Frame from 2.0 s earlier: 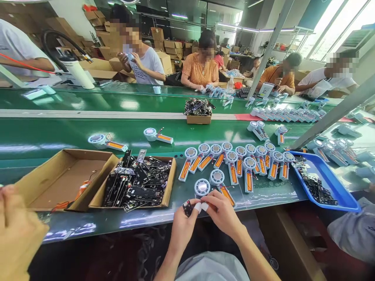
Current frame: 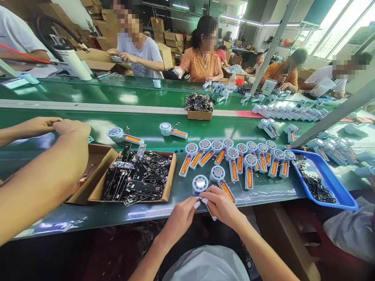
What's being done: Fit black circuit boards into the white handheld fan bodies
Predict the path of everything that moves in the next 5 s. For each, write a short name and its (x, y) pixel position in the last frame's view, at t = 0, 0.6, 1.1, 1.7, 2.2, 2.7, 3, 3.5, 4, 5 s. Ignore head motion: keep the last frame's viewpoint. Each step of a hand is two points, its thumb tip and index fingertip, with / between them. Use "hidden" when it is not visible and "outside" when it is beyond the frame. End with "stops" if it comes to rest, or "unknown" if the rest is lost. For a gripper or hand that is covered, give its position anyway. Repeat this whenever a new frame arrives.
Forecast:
white handheld fan body: (202, 188) (201, 198) (201, 198) (200, 195) (200, 190) (201, 189) (201, 187) (201, 198) stops
black circuit board: (197, 200) (189, 198) (191, 200) (188, 201) (185, 209) (187, 208) (190, 205) (182, 208) (187, 203) (184, 210)
left hand: (195, 203)/(200, 209) (188, 203)/(190, 195) (187, 206)/(190, 196) (192, 202)/(194, 206) (187, 208)/(192, 199) (186, 209)/(193, 200) (187, 209)/(194, 200) (189, 207)/(193, 200) (186, 207)/(191, 194) (188, 209)/(191, 203)
right hand: (207, 198)/(198, 198) (216, 202)/(209, 195) (208, 193)/(201, 187) (198, 201)/(191, 203) (200, 199)/(194, 200) (201, 201)/(196, 205) (200, 200)/(196, 205) (199, 199)/(190, 200) (211, 205)/(204, 197) (197, 200)/(192, 202)

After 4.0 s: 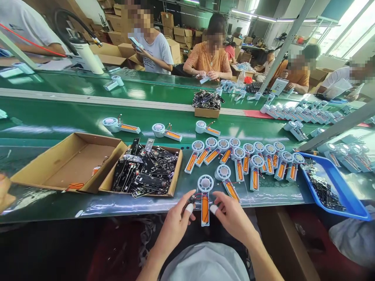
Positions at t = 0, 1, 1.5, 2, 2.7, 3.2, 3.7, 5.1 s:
black circuit board: (191, 201) (186, 208) (187, 209) (187, 209) (212, 217) (213, 220) (214, 219) (209, 205)
left hand: (190, 205)/(195, 192) (192, 206)/(195, 201) (192, 208)/(197, 200) (192, 205)/(199, 198) (197, 205)/(200, 196) (205, 201)/(207, 192) (208, 205)/(208, 190) (207, 201)/(208, 191)
right hand: (214, 204)/(208, 196) (202, 199)/(197, 200) (206, 201)/(199, 202) (204, 197)/(195, 196) (206, 195)/(206, 198) (209, 204)/(208, 200) (217, 197)/(214, 193) (212, 199)/(214, 214)

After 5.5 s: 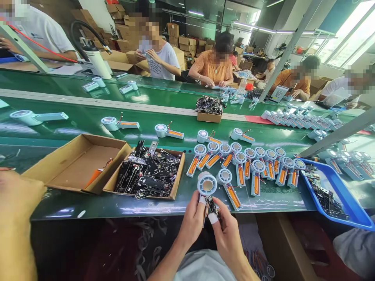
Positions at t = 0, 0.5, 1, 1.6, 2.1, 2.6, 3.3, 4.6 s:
white handheld fan body: (206, 190) (201, 186) (209, 186) (209, 182) stops
white handheld fan body: (229, 186) (229, 186) (229, 186) (237, 187) (237, 183) (230, 181) (231, 184) (236, 190)
black circuit board: (212, 207) (204, 208) (211, 196) (197, 191) stops
black circuit board: hidden hidden hidden (145, 148) (212, 201) (206, 201) (214, 199) (211, 198)
left hand: (202, 199)/(207, 195) (202, 195)/(203, 188) (179, 179)/(183, 181) (149, 159)/(152, 157) (214, 207)/(216, 207) (208, 203)/(210, 203) (212, 203)/(217, 202) (208, 206)/(215, 204)
right hand: (212, 215)/(210, 200) (210, 216)/(204, 193) (217, 206)/(216, 187) (234, 195)/(232, 183) (236, 199)/(226, 192) (225, 195)/(218, 196) (222, 198)/(219, 203) (222, 194)/(219, 187)

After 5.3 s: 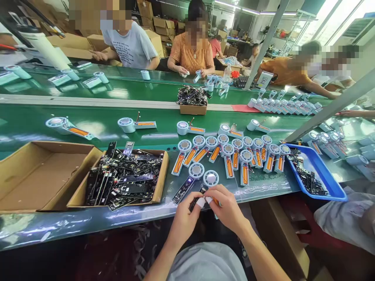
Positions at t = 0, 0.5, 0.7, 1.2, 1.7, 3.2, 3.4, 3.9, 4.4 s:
white handheld fan body: (212, 183) (211, 183) (211, 181) (211, 181) (212, 181) (211, 181) (211, 183) (212, 188) (213, 191)
black circuit board: (197, 199) (197, 198) (197, 199) (196, 202) (196, 200) (202, 193) (200, 193) (200, 197) (226, 212)
left hand: (202, 199)/(206, 199) (199, 199)/(199, 190) (200, 200)/(202, 193) (200, 200)/(204, 192) (201, 199)/(206, 192) (198, 206)/(206, 193) (195, 204)/(205, 193) (194, 202)/(209, 194) (213, 200)/(210, 193)
right hand: (210, 196)/(202, 198) (210, 193)/(204, 194) (210, 192)/(204, 193) (210, 191)/(204, 193) (212, 189)/(206, 189) (210, 194)/(205, 198) (209, 193)/(203, 196) (208, 194)/(202, 197) (218, 192)/(215, 196)

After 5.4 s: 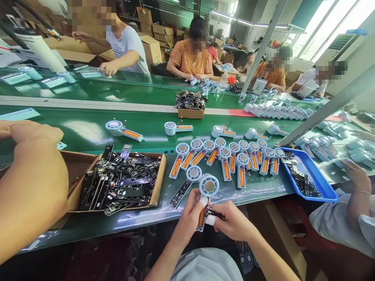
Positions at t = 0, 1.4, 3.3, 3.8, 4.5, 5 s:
white handheld fan body: (187, 184) (187, 184) (218, 122) (227, 123) stops
white handheld fan body: (207, 197) (206, 184) (227, 122) (235, 122) stops
black circuit board: (180, 194) (180, 194) (219, 127) (229, 127) stops
black circuit board: (216, 214) (208, 204) (226, 125) (234, 127) stops
white handheld fan body: (176, 128) (176, 128) (176, 128) (191, 119) (182, 116) (214, 172)
white handheld fan body: (122, 130) (122, 130) (122, 130) (122, 130) (167, 121) (205, 184)
right hand: (206, 218)/(215, 230) (212, 214)/(213, 189) (218, 128)/(221, 126) (192, 134)/(193, 131) (178, 136)/(184, 140) (207, 194)/(209, 180)

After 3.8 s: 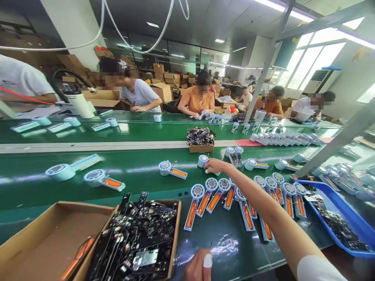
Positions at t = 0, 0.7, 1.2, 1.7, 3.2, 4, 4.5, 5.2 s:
white handheld fan body: (205, 162) (203, 171) (236, 225) (233, 225) stops
white handheld fan body: (171, 169) (190, 173) (220, 237) (220, 236) (224, 241) (213, 244) stops
black circuit board: hidden hidden hidden (201, 274) (211, 261) (190, 273) (190, 280) (202, 267)
right hand: (203, 172)/(203, 168) (194, 183)/(199, 185) (228, 253)/(228, 231) (231, 242)/(223, 244) (241, 236)/(231, 236) (218, 262)/(208, 266) (215, 266)/(206, 272) (221, 262)/(212, 270)

